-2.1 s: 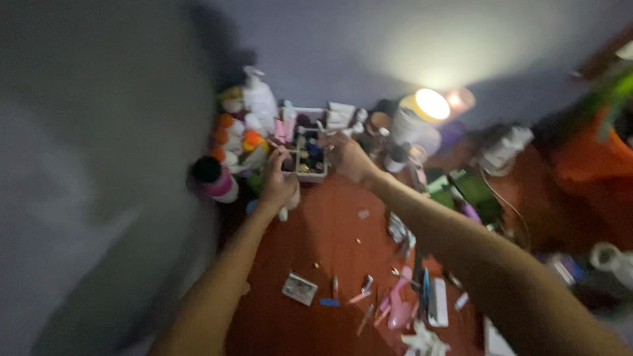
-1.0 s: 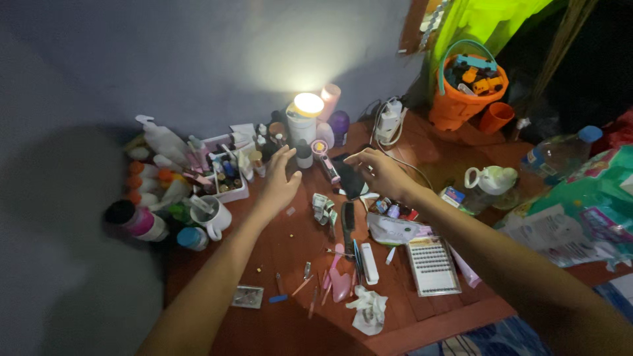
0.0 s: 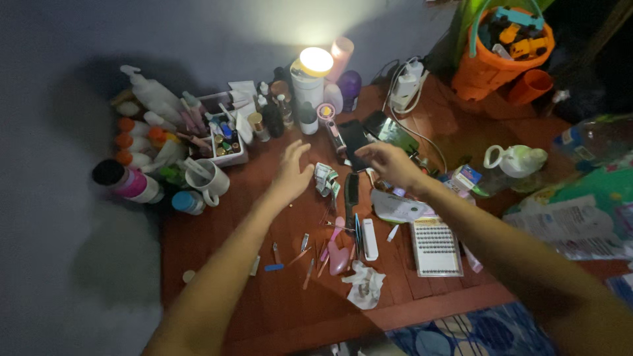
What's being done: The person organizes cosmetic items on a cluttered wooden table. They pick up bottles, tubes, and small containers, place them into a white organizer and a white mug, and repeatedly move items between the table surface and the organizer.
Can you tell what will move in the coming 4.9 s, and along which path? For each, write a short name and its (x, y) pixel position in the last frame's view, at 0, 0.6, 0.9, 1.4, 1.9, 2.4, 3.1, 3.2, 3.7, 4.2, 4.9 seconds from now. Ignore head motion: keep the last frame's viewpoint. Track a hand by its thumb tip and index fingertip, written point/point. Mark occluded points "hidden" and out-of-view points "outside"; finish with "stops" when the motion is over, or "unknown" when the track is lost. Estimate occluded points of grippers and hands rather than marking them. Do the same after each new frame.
black comb: (351, 198) (351, 198) (351, 198) (346, 197) (326, 171) (192, 141) (189, 159) stops
gray zip pouch: (400, 208) (375, 214) (395, 214) stops
left hand: (310, 167)/(307, 146) (296, 210)/(294, 194) (307, 222)/(305, 210) (313, 227)/(313, 215) (296, 212)/(294, 199) (225, 199)/(220, 185) (197, 194)/(192, 183) (199, 193)/(194, 183) (208, 190)/(204, 178) (267, 176)/(264, 160) (338, 230)/(337, 218)
right hand: (368, 163)/(359, 156) (343, 190)/(345, 190) (344, 184)/(336, 185) (358, 188)/(339, 179) (330, 164)/(325, 162) (200, 130)/(183, 127) (192, 148)/(177, 142) (193, 149)/(178, 142) (212, 155)/(191, 141) (289, 158)/(268, 147) (356, 234)/(355, 216)

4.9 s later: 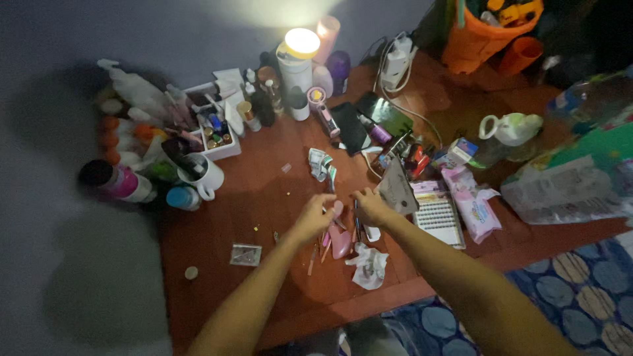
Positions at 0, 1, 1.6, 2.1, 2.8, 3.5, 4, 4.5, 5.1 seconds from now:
blue tweezers in sleeve: (356, 221) hidden (344, 204) (274, 166) (206, 146) (177, 157) hidden hidden hidden
blue-handled tweezers: (359, 220) (364, 196) (377, 180) (301, 137) (212, 133) (194, 134) (185, 135) (180, 145) hidden
left hand: (335, 210)/(333, 198) (351, 233)/(358, 218) (327, 203)/(327, 200) (258, 160)/(259, 155) (184, 147)/(184, 144) (165, 161)/(168, 157) (173, 173)/(172, 163) (187, 176)/(182, 167) (238, 160)/(243, 152)
right hand: (353, 213)/(351, 195) (368, 206)/(364, 194) (376, 193)/(370, 169) (296, 156)/(292, 143) (204, 145)/(202, 144) (191, 136)/(167, 125) (196, 142)/(194, 138) (190, 149)/(173, 128) (281, 152)/(280, 149)

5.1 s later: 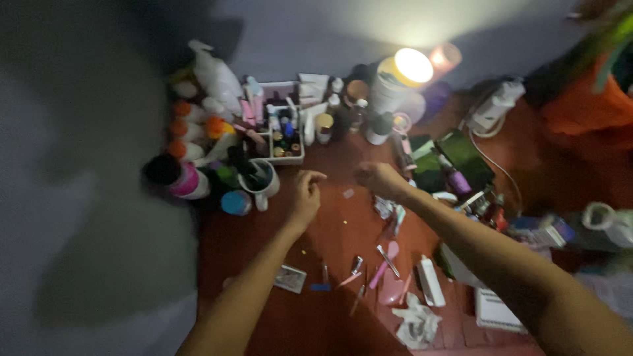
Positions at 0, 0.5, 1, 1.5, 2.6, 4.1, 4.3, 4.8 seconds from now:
thin pink stick: hidden hidden (382, 233) (321, 184) hidden hidden hidden hidden
silver nail clipper: (357, 265) (357, 265) (357, 265) (357, 265) (357, 265) (335, 229) (316, 203) (249, 153)
pink nail clipper: (325, 273) (325, 273) (325, 273) (325, 273) (325, 273) (318, 235) (298, 211) hidden
left hand: (314, 183)/(322, 176) (362, 226)/(371, 221) (362, 239)/(362, 220) (302, 193)/(302, 192) (277, 216)/(273, 207) (319, 234)/(317, 230) (302, 208)/(304, 199) (219, 173)/(221, 169)
right hand: (357, 181)/(355, 177) (396, 235)/(393, 225) (396, 240)/(389, 233) (338, 174)/(332, 169) (291, 174)/(277, 166) (343, 229)/(338, 225) (314, 207)/(306, 200) (256, 157)/(254, 151)

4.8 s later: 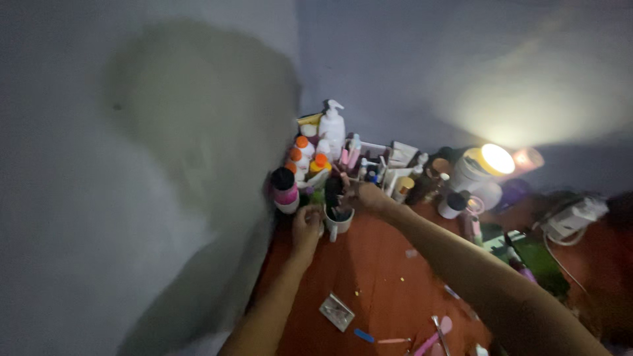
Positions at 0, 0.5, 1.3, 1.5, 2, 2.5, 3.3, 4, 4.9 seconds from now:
metal cuticle pusher: (439, 334) (439, 334) (439, 334) (439, 334) (437, 342) (432, 320) (374, 228) (350, 214) hidden
left hand: (317, 210)/(318, 207) (313, 221)/(316, 218) (372, 245)/(379, 242) (394, 277)/(401, 272) (411, 346)/(416, 341) (422, 331)/(420, 322) (354, 255)/(350, 240) (299, 273)/(302, 261) (366, 284)/(369, 277)
right hand: (346, 208)/(345, 203) (348, 216)/(348, 217) (417, 268)/(409, 257) (436, 301)/(436, 299) (434, 350)/(441, 345) (432, 328)/(429, 325) (378, 225)/(378, 217) (354, 216)/(349, 212) (416, 276)/(409, 270)

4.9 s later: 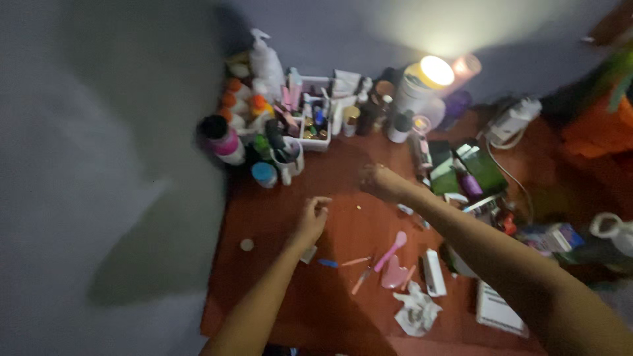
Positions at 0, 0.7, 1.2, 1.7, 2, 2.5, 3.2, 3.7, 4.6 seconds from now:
left hand: (325, 210)/(327, 204) (349, 265)/(352, 260) (348, 270)/(351, 264) (333, 264)/(336, 259) (319, 246)/(323, 239) (292, 162)/(289, 156) (278, 154)/(276, 144) (278, 153)/(274, 144) (328, 230)/(329, 224)
right hand: (371, 192)/(364, 189) (376, 270)/(371, 263) (379, 282)/(372, 274) (378, 287)/(368, 277) (371, 272)/(364, 263) (307, 148)/(311, 147) (285, 147)/(283, 144) (285, 145)/(279, 141) (350, 228)/(351, 225)

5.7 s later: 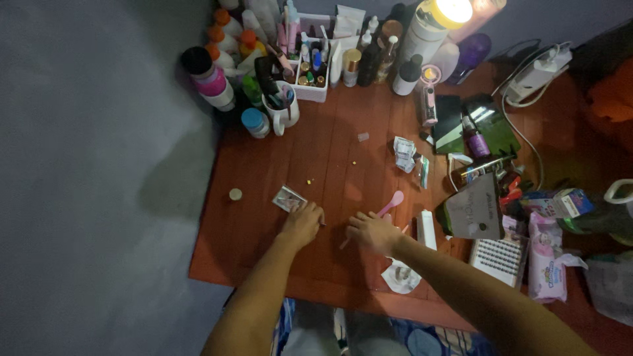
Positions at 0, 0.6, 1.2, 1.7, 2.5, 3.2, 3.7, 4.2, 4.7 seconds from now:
small blue nail file: hidden (307, 195) (275, 100) hidden hidden hidden hidden hidden hidden
left hand: (317, 223)/(320, 218) (308, 200)/(305, 195) (275, 101)/(273, 97) (272, 90)/(267, 85) (273, 94)/(271, 87) (369, 189)/(372, 185) (387, 217)/(381, 206) (388, 214)/(387, 208) (382, 213)/(379, 206)
right hand: (360, 240)/(354, 234) (350, 217)/(345, 206) (288, 98)/(284, 96) (275, 84)/(275, 79) (285, 86)/(274, 84) (399, 212)/(399, 209) (406, 237)/(401, 228) (404, 235)/(397, 229) (415, 247)/(405, 228)

